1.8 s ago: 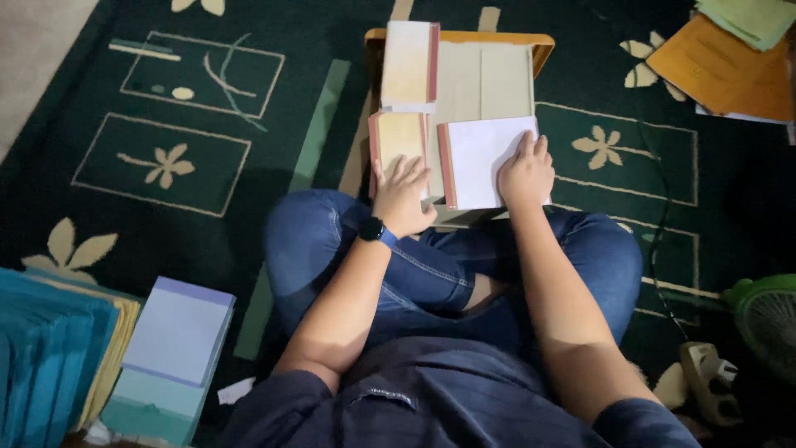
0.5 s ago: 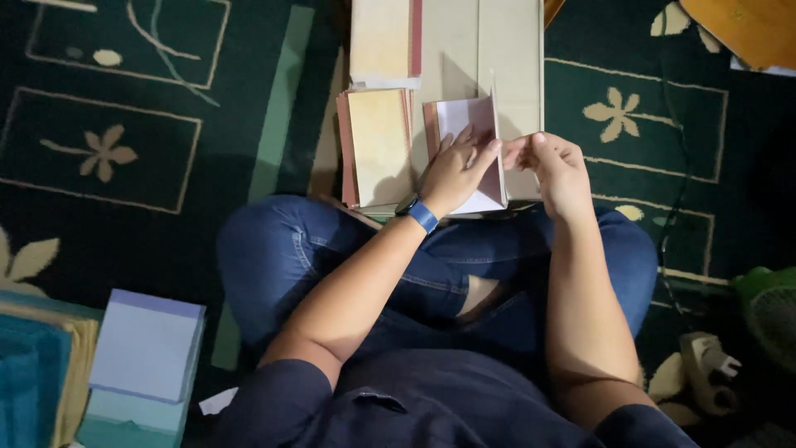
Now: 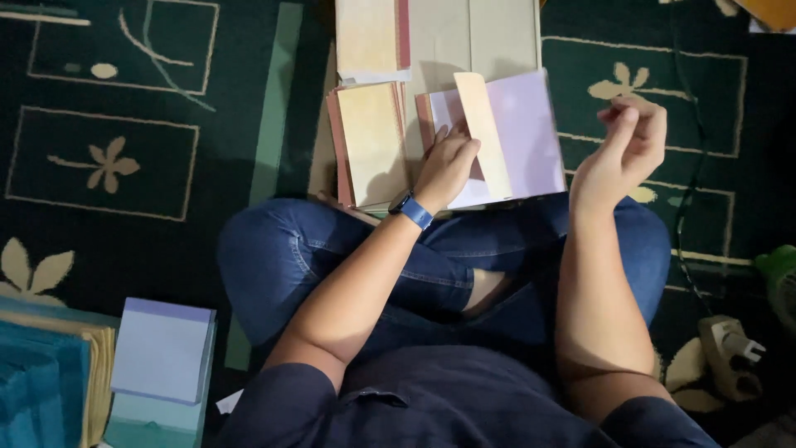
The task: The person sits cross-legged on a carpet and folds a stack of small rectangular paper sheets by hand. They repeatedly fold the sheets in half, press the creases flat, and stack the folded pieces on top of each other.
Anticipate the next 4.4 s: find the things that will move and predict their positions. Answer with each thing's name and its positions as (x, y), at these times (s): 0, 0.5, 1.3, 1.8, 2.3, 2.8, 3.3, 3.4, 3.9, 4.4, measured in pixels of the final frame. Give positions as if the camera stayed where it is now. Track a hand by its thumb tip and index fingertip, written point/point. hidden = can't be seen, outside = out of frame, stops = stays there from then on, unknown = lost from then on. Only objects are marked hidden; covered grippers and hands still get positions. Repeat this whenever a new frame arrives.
cream and white paper sheet with red edges: (475, 139) (469, 138) (459, 141) (455, 141) (455, 144) (457, 147) (458, 145) (457, 147) (455, 140) (462, 147)
left hand: (477, 140)/(463, 165) (474, 141)/(454, 111) (472, 155)/(466, 117) (470, 154)/(460, 116) (466, 154)/(456, 117) (468, 153)/(456, 116) (469, 153)/(458, 115) (470, 154)/(458, 117) (479, 158)/(466, 121) (480, 188)/(494, 160)
right hand: (637, 110)/(614, 109) (491, 144)/(486, 138) (488, 152)/(493, 141) (482, 149)/(471, 113) (466, 137)/(468, 98) (463, 134)/(468, 95) (473, 154)/(475, 114) (469, 144)/(472, 104) (488, 150)/(498, 112) (518, 140)/(526, 104)

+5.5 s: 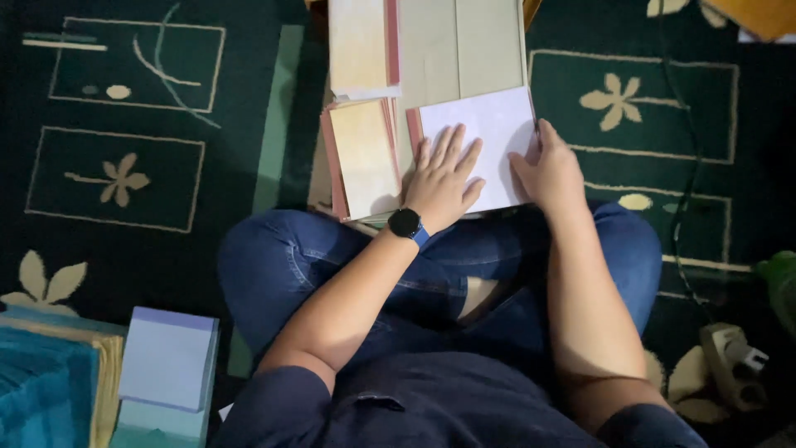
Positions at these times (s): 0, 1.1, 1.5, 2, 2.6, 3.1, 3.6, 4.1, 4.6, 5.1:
cream and white paper sheet with red edges: (475, 152) (460, 150) (454, 151) (451, 153) (452, 156) (450, 157) (449, 156) (452, 156) (455, 153) (361, 152)
stack of unfolded white paper sheets: (480, 154) (499, 144) (484, 159) stops
left hand: (482, 181)/(479, 140) (455, 171)/(429, 109) (457, 174)/(457, 125) (465, 167)/(464, 130) (458, 169)/(447, 131) (460, 167)/(449, 132) (457, 166)/(448, 131) (458, 169)/(447, 132) (487, 213)/(493, 177) (379, 195)/(388, 164)
right hand: (514, 159)/(542, 122) (540, 130)/(535, 121) (482, 167)/(486, 134) (480, 174)/(467, 135) (466, 178)/(467, 140) (459, 166)/(462, 129) (458, 164)/(463, 128) (486, 150)/(486, 125) (526, 139)/(524, 111) (528, 139)/(525, 110)

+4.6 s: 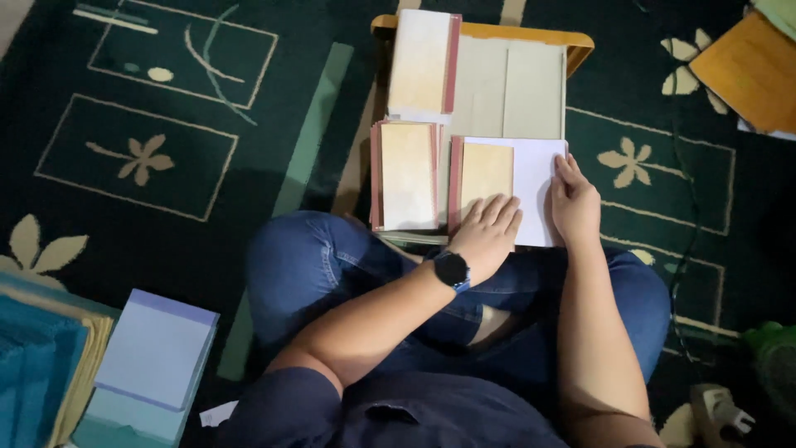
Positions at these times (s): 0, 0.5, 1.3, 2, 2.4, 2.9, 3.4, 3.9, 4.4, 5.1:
cream and white paper sheet with red edges: (483, 184) (402, 168) (404, 174) stops
cream and white paper sheet with red edges: (535, 189) (535, 189) (524, 192) (508, 186) (512, 180) (501, 180) (494, 184) (493, 186) stops
left hand: (510, 243)/(521, 211) (420, 210)/(436, 182) (515, 205)/(525, 197) (520, 188)/(510, 194) (509, 197)/(513, 159) (501, 213)/(512, 178) (495, 207)/(501, 169) stops
right hand: (556, 181)/(558, 156) (559, 181)/(560, 155) (571, 184)/(565, 180) (549, 208)/(536, 176) (541, 198)/(541, 174) (518, 202)/(516, 168) (515, 206)/(508, 171) (520, 219)/(513, 180) (518, 199)/(513, 159) (512, 177)/(517, 141)

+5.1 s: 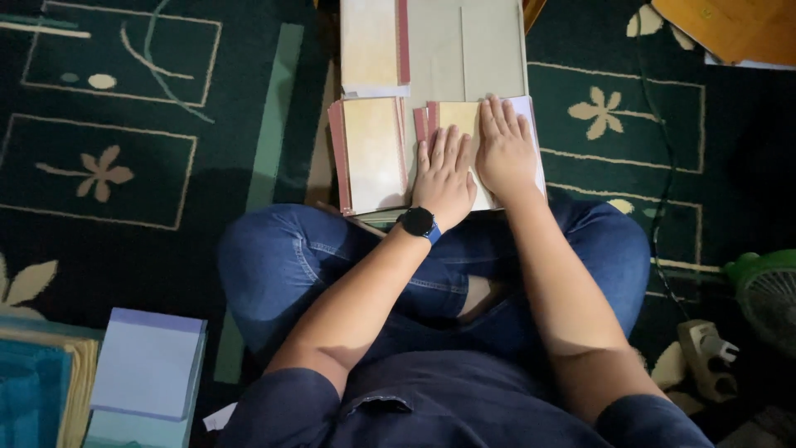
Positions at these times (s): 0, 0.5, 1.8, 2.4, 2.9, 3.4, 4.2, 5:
cream and white paper sheet with red edges: (458, 154) (462, 152) (376, 154) stops
cream and white paper sheet with red edges: hidden hidden (489, 154) (462, 154) (465, 150) (464, 146) (452, 156) (451, 157)
stack of unfolded white paper sheets: (501, 152) (501, 152) (501, 152) (475, 155) (482, 148) (498, 153) stops
left hand: (470, 174)/(468, 136) (471, 173)/(469, 133) (447, 193)/(435, 151) (482, 145)/(481, 161) (482, 147)/(477, 160) (469, 160)/(464, 121) (473, 166)/(463, 130) (467, 165)/(453, 127)
right hand: (484, 142)/(484, 104) (485, 153)/(494, 120) (521, 151)/(538, 138) (513, 137)/(493, 143) (518, 137)/(501, 128) (484, 161)/(480, 143) (494, 181)/(478, 159) (481, 160)/(473, 122)

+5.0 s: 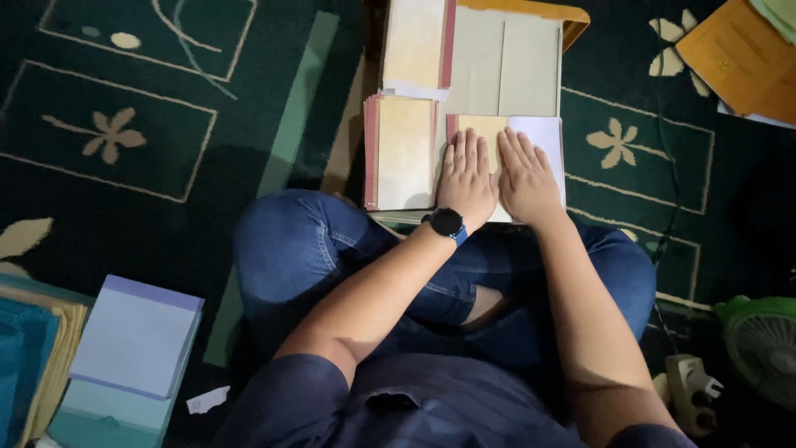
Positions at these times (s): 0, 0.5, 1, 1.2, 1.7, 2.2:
cream and white paper sheet with red edges: (478, 167) (477, 167) (477, 168) (480, 166) (503, 168) (410, 150)
left hand: (491, 176)/(483, 138) (491, 175)/(482, 138) (489, 175)/(481, 141) (510, 202)/(502, 156) (503, 204)/(525, 172) (417, 178)/(432, 150)
right hand: (505, 173)/(502, 135) (495, 179)/(501, 146) (494, 176)/(514, 142) (511, 164)/(545, 135) (565, 151)/(572, 143) (562, 154)/(563, 150)

